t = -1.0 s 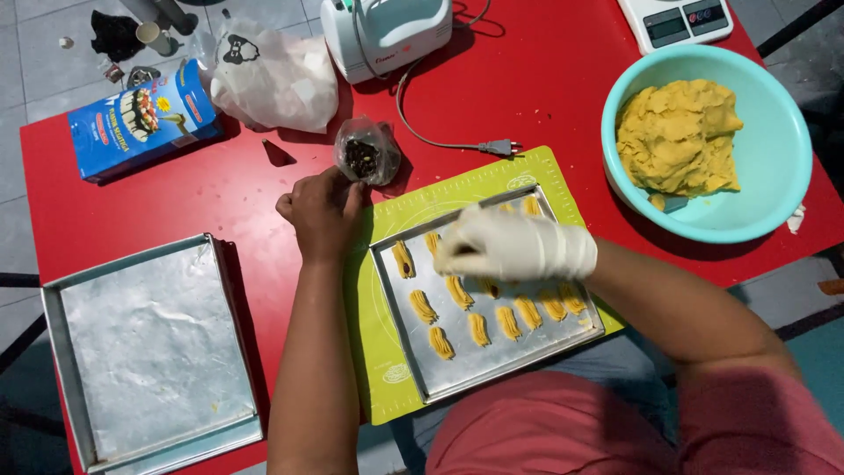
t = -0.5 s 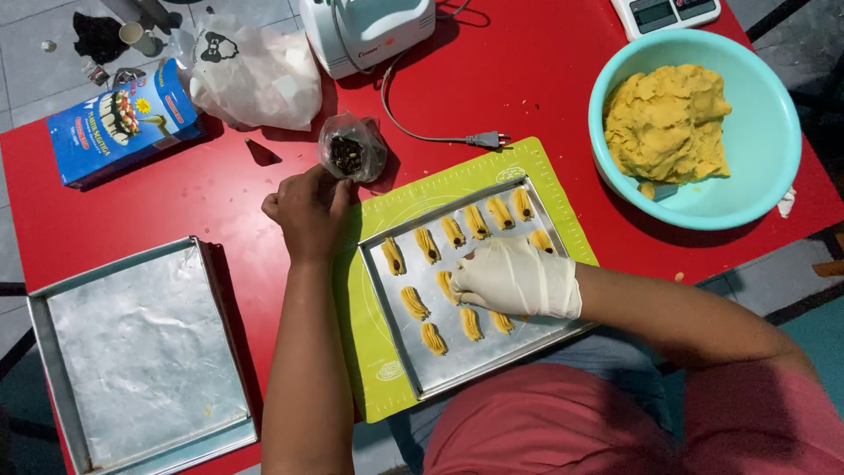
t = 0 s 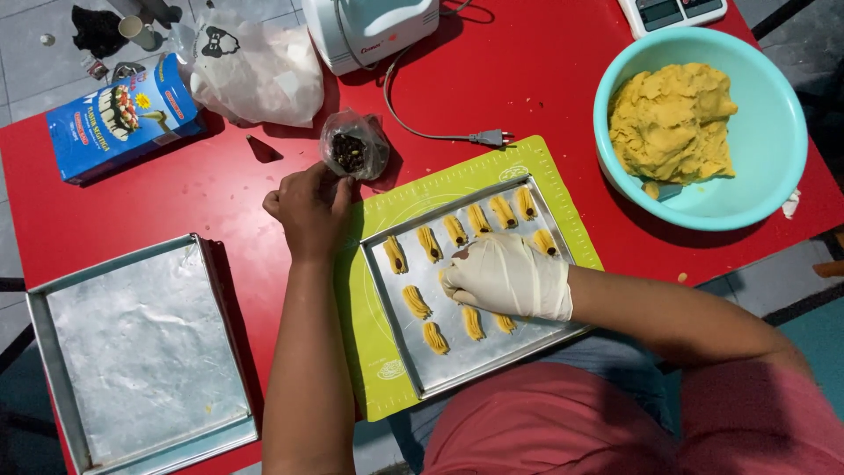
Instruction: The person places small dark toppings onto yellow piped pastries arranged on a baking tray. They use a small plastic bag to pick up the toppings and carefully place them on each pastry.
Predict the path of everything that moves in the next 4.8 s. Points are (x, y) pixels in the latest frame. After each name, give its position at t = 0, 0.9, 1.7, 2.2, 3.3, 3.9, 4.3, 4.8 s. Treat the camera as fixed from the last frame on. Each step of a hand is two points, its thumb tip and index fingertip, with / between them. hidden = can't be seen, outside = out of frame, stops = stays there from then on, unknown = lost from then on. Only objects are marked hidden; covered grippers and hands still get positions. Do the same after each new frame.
right hand: (454, 294)/(466, 289) (468, 288)/(470, 287) (463, 298)/(479, 294) (456, 292)/(467, 287) (388, 155)/(375, 147) (353, 146)/(350, 126) (346, 168)/(345, 144) (349, 154)/(355, 138)

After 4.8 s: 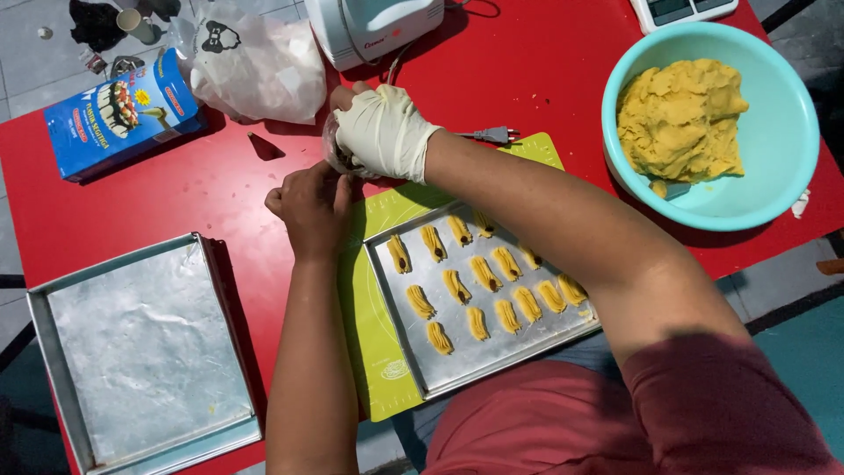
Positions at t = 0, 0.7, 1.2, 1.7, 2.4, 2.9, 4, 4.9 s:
small clear plastic bag of dark toppings: (338, 150) (338, 150) (343, 148) (339, 146) (355, 144) stops
left hand: (347, 179)/(338, 171) (345, 177)/(335, 166) (346, 169)/(315, 155) (344, 164)/(337, 163) stops
right hand: (351, 151)/(357, 135) (346, 141)/(358, 132) (349, 149)/(358, 138) (343, 161)/(354, 152) (420, 308)/(422, 307) (429, 309)/(437, 304) (430, 294)/(433, 293) (424, 309)/(446, 303)

